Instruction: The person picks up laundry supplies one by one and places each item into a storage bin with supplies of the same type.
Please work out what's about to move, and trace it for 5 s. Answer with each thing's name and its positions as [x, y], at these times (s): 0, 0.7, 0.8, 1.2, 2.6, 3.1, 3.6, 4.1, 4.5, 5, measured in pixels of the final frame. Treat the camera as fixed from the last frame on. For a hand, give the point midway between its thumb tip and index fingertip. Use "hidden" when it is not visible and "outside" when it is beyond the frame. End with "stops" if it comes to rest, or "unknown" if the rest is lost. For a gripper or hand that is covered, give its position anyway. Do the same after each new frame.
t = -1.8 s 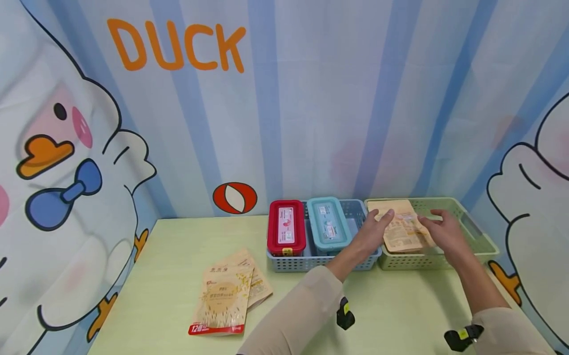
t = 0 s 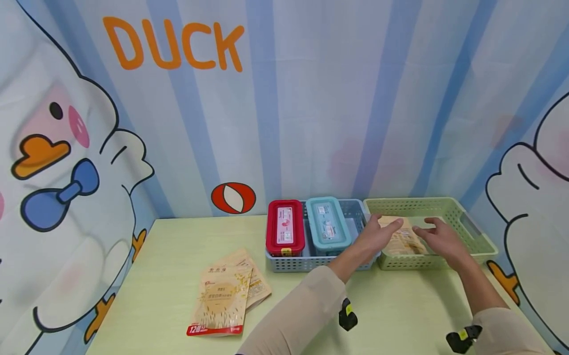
left hand: [383, 212] [382, 213] [382, 212] [373, 203] [318, 199] [300, 197] [272, 193] [254, 194] [241, 203] [225, 216]
right hand: [409, 219] [405, 216] [404, 215] [397, 204] [369, 198] [359, 198] [345, 197] [324, 199] [308, 203] [287, 213]

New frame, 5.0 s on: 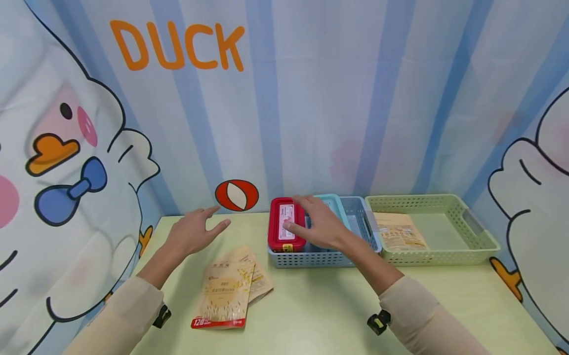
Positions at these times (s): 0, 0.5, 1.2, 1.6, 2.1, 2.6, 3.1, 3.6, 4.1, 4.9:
beige laundry supply pouch with red stripe: [225, 292] [225, 292] [225, 292] [222, 290] [223, 290] [223, 292] [222, 288] [221, 274] [225, 264] [231, 238]
left hand: [228, 213] [225, 242] [216, 263] [215, 270] [212, 278] [209, 280] [209, 275] [208, 261] [210, 253] [216, 230]
right hand: [288, 210] [263, 223] [242, 246] [245, 255] [251, 271] [254, 279] [248, 275] [241, 269] [243, 259] [254, 230]

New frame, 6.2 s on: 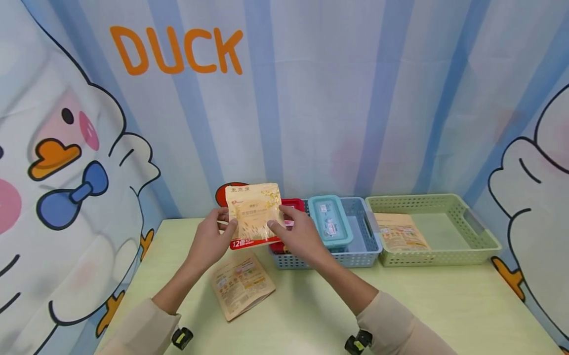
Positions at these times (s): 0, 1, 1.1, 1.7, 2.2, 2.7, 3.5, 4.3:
beige laundry supply pouch with red stripe: [254, 215] [284, 204] [287, 204] [306, 201] [319, 199] [339, 194] [363, 194] [388, 201]
left hand: [237, 212] [268, 206] [270, 205] [287, 204] [306, 206] [328, 203] [350, 200] [373, 201]
right hand: [275, 212] [301, 203] [303, 203] [318, 199] [329, 196] [352, 188] [375, 185] [399, 191]

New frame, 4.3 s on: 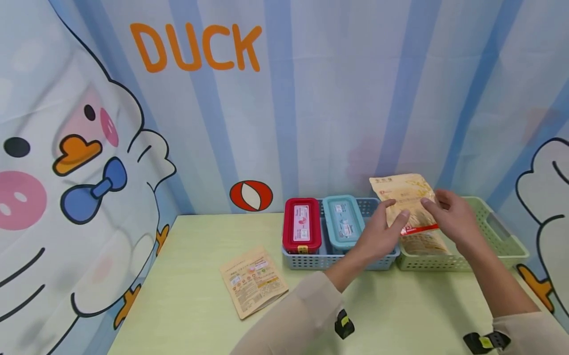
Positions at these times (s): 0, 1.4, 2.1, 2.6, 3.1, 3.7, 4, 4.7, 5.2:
beige laundry supply pouch with red stripe: [407, 203] [423, 228] [422, 236] stops
left hand: [392, 202] [406, 217] [407, 221] [407, 223] [403, 220] [392, 216] [376, 220] [319, 212] unknown
right hand: [418, 192] [433, 217] [429, 221] [428, 221] [421, 221] [411, 208] [403, 205] [382, 207] [368, 209]

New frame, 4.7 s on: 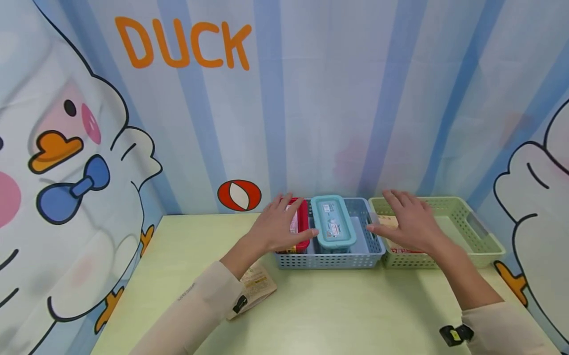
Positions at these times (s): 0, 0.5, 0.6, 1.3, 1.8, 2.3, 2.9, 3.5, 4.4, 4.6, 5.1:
right hand: [369, 206] [356, 209] [353, 209] [330, 210] [307, 213] [279, 222] [245, 232] [233, 255] [246, 263] stops

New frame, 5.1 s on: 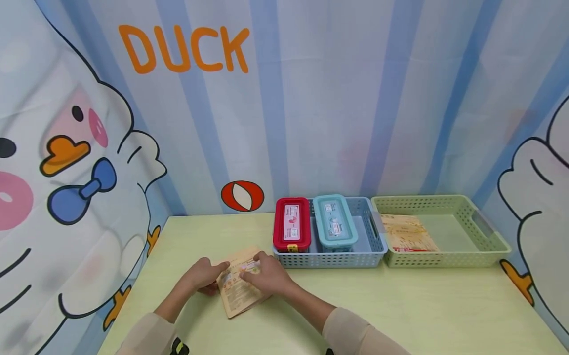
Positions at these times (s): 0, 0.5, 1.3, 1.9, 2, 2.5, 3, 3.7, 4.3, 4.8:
beige laundry supply pouch: [242, 281] [239, 276] [233, 256] [237, 241] [239, 238] [248, 222] [259, 214] [276, 208] [291, 209] [303, 206]
left hand: [227, 263] [224, 255] [220, 239] [224, 227] [225, 223] [234, 210] [243, 205] [255, 204] [270, 205] [279, 202]
right hand: [250, 260] [247, 258] [243, 246] [247, 237] [249, 234] [260, 220] [275, 211] [300, 202] [315, 202] [323, 198]

